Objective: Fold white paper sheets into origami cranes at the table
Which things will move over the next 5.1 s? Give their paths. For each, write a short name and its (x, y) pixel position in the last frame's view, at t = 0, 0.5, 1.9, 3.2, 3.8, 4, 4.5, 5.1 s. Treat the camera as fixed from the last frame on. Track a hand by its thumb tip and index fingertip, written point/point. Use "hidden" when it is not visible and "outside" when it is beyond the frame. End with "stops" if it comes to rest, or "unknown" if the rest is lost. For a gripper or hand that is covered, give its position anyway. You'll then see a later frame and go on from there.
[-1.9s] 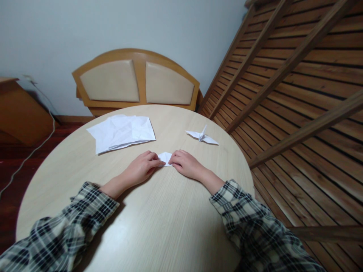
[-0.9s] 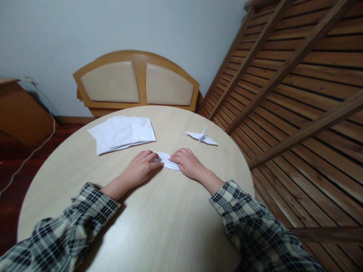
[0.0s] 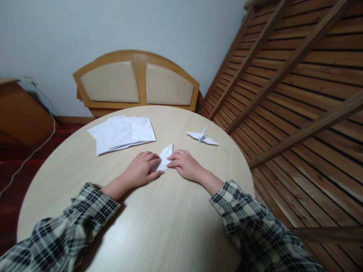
partly folded white origami paper: (164, 159) (166, 160) (166, 165) (167, 165) (168, 164) (168, 163) (167, 164) (166, 166)
left hand: (163, 172)/(162, 162) (159, 171)/(166, 164) (156, 170)/(165, 169) (161, 172)/(166, 170) (163, 173)/(166, 170) (163, 172)/(166, 170) (161, 170)/(164, 168) (163, 170)/(162, 169)
right hand: (174, 165)/(166, 168) (175, 165)/(167, 166) (170, 166)/(172, 168) (174, 164)/(171, 167) (177, 163)/(173, 167) (178, 163)/(173, 167) (171, 169)/(172, 167) (168, 166)/(169, 167)

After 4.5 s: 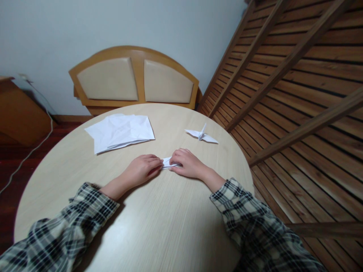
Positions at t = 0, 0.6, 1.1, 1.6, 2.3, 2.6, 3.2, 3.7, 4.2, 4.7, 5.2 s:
partly folded white origami paper: (166, 162) (165, 165) (165, 167) (164, 167) (163, 168) (163, 167) (164, 168) (165, 168) (164, 154) (169, 149) (164, 156)
left hand: (160, 169)/(163, 167) (162, 169)/(161, 168) (161, 164)/(161, 166) (160, 162)/(162, 164) (160, 163)/(161, 163) (161, 164)/(162, 165) (162, 166)/(162, 165) (164, 168)/(160, 168) (154, 154)/(146, 146) (162, 157)/(158, 148) (164, 160)/(165, 159)
right hand: (171, 168)/(171, 166) (167, 164)/(168, 166) (167, 162)/(166, 164) (166, 163)/(163, 161) (165, 166)/(164, 164) (165, 167)/(165, 164) (165, 165)/(165, 164) (166, 166)/(167, 168) (173, 154)/(174, 157) (173, 150)/(176, 152) (166, 157)/(168, 158)

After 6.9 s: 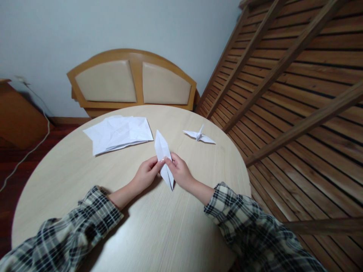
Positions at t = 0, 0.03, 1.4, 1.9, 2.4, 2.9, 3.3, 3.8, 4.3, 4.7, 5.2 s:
partly folded white origami paper: (164, 159) (164, 160) (165, 175) (166, 177) (165, 178) (165, 182) (165, 182) (164, 182) (164, 182) (164, 183) (168, 178)
left hand: (165, 162)/(164, 168) (165, 161)/(163, 168) (169, 169)/(163, 182) (170, 172)/(164, 184) (171, 174)/(163, 185) (170, 179)/(158, 185) (170, 178)/(158, 185) (170, 178)/(158, 186) (170, 178)/(159, 185) (170, 179)/(158, 186) (172, 179)/(162, 187)
right hand: (165, 159)/(166, 163) (165, 158)/(165, 164) (164, 159)/(164, 166) (164, 159)/(166, 168) (167, 156)/(167, 167) (158, 171)/(164, 171) (159, 171)/(162, 171) (159, 167)/(164, 171) (166, 157)/(167, 168) (171, 151)/(169, 163) (176, 147)/(175, 158)

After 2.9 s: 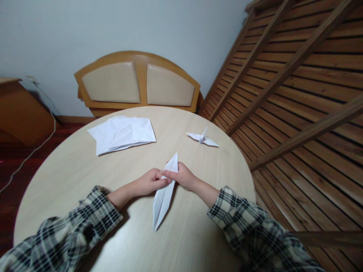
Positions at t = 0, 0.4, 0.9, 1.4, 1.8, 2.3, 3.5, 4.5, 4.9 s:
partly folded white origami paper: (166, 185) (166, 185) (166, 185) (166, 185) (166, 186) (170, 181) (167, 161) stops
left hand: (172, 182)/(159, 188) (172, 181)/(159, 187) (171, 181)/(160, 188) (172, 181)/(160, 188) (172, 182)/(159, 188) (174, 183)/(163, 190) (170, 167)/(173, 166) stops
right hand: (160, 174)/(166, 174) (160, 173)/(164, 174) (161, 170)/(165, 174) (168, 160)/(169, 171) (173, 154)/(171, 166) (178, 150)/(177, 160) (168, 159)/(170, 155) stops

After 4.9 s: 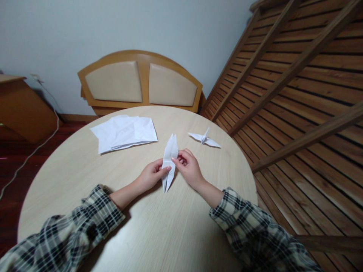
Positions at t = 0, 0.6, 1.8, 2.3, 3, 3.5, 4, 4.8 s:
left hand: (172, 168)/(173, 166) (170, 167)/(171, 166) (165, 160)/(168, 161) (170, 164)/(170, 162) stops
right hand: (172, 158)/(173, 158) (172, 162)/(169, 162) (174, 168)/(164, 166) (175, 166)/(164, 166) (171, 156)/(175, 164) (171, 157)/(173, 166) (171, 160)/(172, 166) (171, 162)/(174, 167)

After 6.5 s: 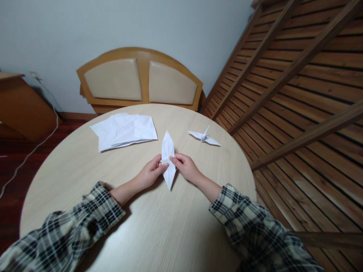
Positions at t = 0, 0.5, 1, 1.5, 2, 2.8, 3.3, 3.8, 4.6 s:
partly folded white origami paper: (168, 159) (168, 161) (167, 162) (169, 160) (169, 157) (166, 153) (170, 152) (176, 147) (167, 168)
left hand: (169, 164)/(171, 159) (168, 161)/(171, 162) (167, 161)/(171, 161) (168, 160)/(168, 166) (170, 163)/(171, 167) (169, 161)/(170, 164) (170, 163)/(170, 162) (162, 154)/(164, 159) (164, 155)/(168, 159)
right hand: (169, 157)/(173, 165) (168, 158)/(173, 167) (167, 160)/(171, 169) (170, 157)/(173, 166) (171, 156)/(174, 165) (170, 156)/(173, 164) (172, 154)/(174, 155) (177, 151)/(178, 151) (174, 163)/(168, 163)

